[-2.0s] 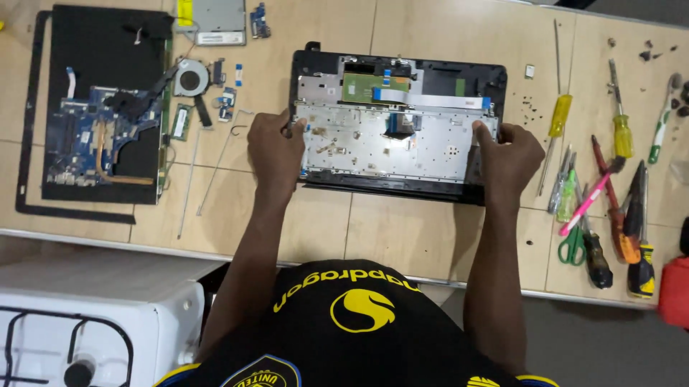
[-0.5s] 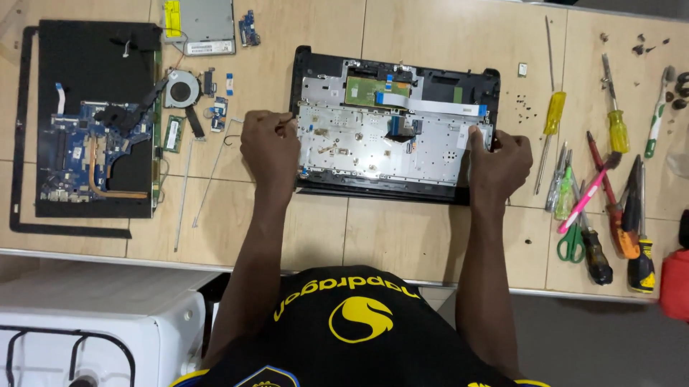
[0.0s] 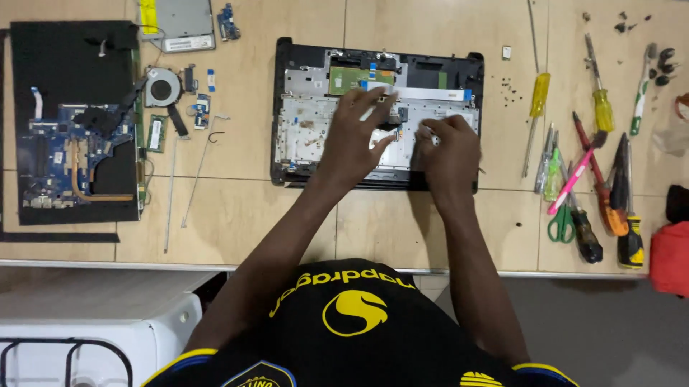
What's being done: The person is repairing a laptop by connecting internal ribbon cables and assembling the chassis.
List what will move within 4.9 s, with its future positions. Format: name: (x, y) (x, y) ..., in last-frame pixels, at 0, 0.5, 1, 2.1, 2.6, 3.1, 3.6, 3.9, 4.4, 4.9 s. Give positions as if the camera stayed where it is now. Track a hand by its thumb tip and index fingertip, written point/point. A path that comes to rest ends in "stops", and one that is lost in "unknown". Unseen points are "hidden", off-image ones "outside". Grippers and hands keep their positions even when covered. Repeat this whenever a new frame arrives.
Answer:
thin metal needle file: hidden hidden hidden hidden hidden hidden (475, 113) (506, 134) (500, 137) (508, 145)
small flat silver blade: hidden (418, 119) (419, 124) (399, 137) (426, 138) hidden hidden hidden hidden hidden
left hand: (391, 132)/(397, 96) (395, 142)/(397, 117) (393, 144)/(394, 132) (388, 142)/(390, 130) (397, 141)/(394, 135) (397, 143)/(395, 138) (403, 126)/(400, 111) (411, 132)/(403, 115) (417, 139)/(408, 115) (413, 142)/(404, 117)
right hand: (426, 133)/(425, 124) (411, 123)/(409, 109) (412, 124)/(412, 117) (404, 143)/(399, 129) (425, 145)/(427, 125) (463, 158)/(452, 138) (432, 107)/(427, 105) (491, 155)/(501, 155) (492, 162)/(497, 163) (557, 175)/(568, 168)

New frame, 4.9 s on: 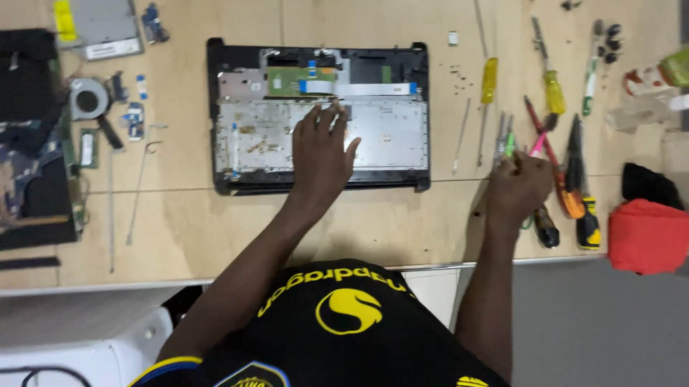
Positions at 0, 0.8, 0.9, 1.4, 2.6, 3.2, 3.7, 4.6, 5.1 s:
small green screwdriver: (510, 145) (397, 113) (380, 101) (368, 94) (355, 104) (348, 103) (354, 103) (349, 102) (334, 104)
left hand: (358, 139)/(345, 114) (350, 137)/(340, 112) (352, 137)/(340, 112) (351, 135)/(338, 111) (349, 136)/(333, 113) stops
right hand: (510, 161)/(520, 153) (399, 117)/(400, 102) (381, 108)/(383, 94) (361, 94)/(360, 86) (358, 97)/(351, 90) (351, 102)/(374, 111) (378, 100)/(356, 102) (360, 98)/(347, 91) (363, 91)/(360, 107)

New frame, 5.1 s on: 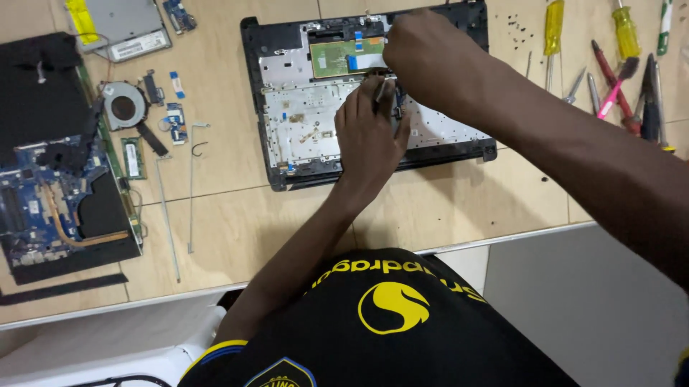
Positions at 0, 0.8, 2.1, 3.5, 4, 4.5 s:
left hand: (405, 115)/(392, 84) (407, 111)/(395, 84) (415, 109)/(395, 91) (417, 106)/(395, 83) (416, 108)/(394, 105) (416, 109)/(396, 87)
right hand: (426, 56)/(424, 75) (429, 69)/(420, 76) (399, 54)/(408, 66) (410, 54)/(416, 62) (401, 61)/(415, 70) (402, 54)/(407, 59)

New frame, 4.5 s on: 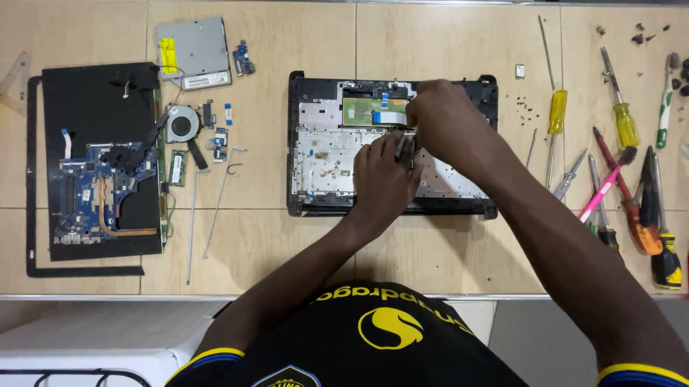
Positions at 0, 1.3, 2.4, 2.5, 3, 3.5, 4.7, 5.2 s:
black laptop top case with metal keyboard plate: (393, 145) (393, 145) (393, 145) (393, 145) (393, 145) (392, 147) (385, 110) (385, 109)
small green screwdriver: (415, 131) (422, 129) (518, 188) stops
left hand: (424, 163)/(410, 142) (418, 166)/(409, 139) (428, 168)/(423, 141) (426, 166)/(425, 140) (419, 162)/(415, 135) (296, 150)/(292, 165) (280, 116)/(281, 102) (289, 119)/(289, 109)
right hand: (416, 117)/(421, 121) (423, 127)/(446, 132) (512, 186)/(527, 183) (519, 181)/(533, 180) (511, 229)/(519, 227) (485, 161)/(498, 173) (483, 125)/(490, 136) (465, 202)/(480, 187)

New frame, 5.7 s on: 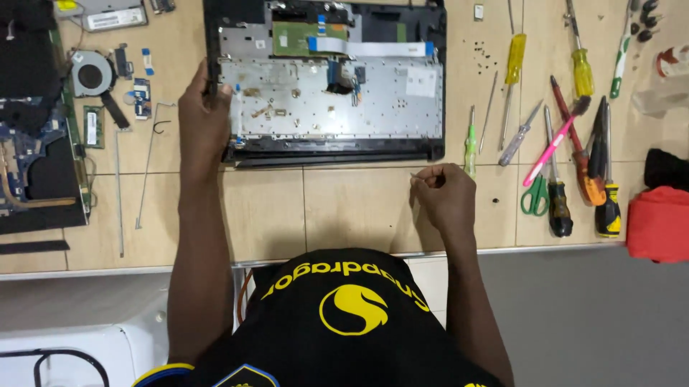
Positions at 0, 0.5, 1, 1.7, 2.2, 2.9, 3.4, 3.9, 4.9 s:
small flat silver blade: (418, 177) (387, 100) (368, 74) (359, 73) (374, 76) (369, 78) (364, 78) (361, 77) (365, 81)
left hand: (227, 87)/(207, 58) (227, 93)/(218, 82) (364, 85)/(360, 69) (358, 86)/(358, 81) (359, 86)/(359, 83) (353, 88)/(357, 80) (350, 93)/(355, 81) (348, 94)/(353, 83) (345, 86)/(348, 76)
right hand: (415, 180)/(420, 182) (382, 103)/(382, 98) (376, 73)/(367, 69) (370, 70)/(367, 62) (373, 77)/(374, 63) (373, 74)/(374, 69) (367, 72)/(366, 68) (371, 79)/(370, 80) (376, 72)/(367, 76)

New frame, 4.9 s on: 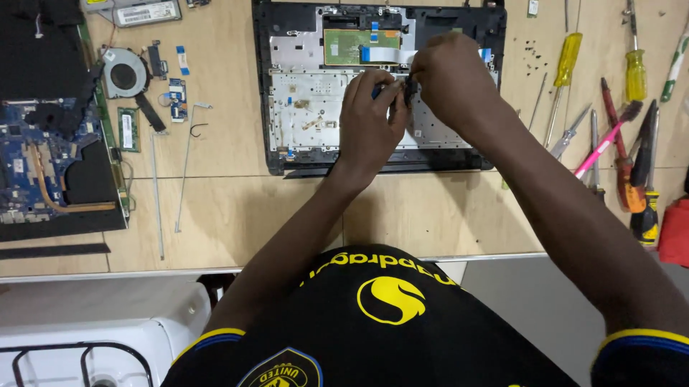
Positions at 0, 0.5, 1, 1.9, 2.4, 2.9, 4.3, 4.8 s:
small flat silver blade: (410, 82) (423, 83) (438, 85) hidden hidden (413, 75) hidden hidden
left hand: (398, 93)/(402, 83) (405, 94)/(404, 74) (410, 89)/(406, 89) (400, 108)/(407, 85) (402, 105)/(403, 80) (404, 102)/(403, 78) (417, 92)/(407, 94) (399, 101)/(405, 91)
right hand: (426, 74)/(416, 78) (402, 70)/(416, 77) (425, 75)/(429, 70) (427, 83)/(440, 92) (435, 80)/(427, 87) (434, 81)/(426, 81) (414, 65)/(427, 85) (424, 72)/(436, 89)

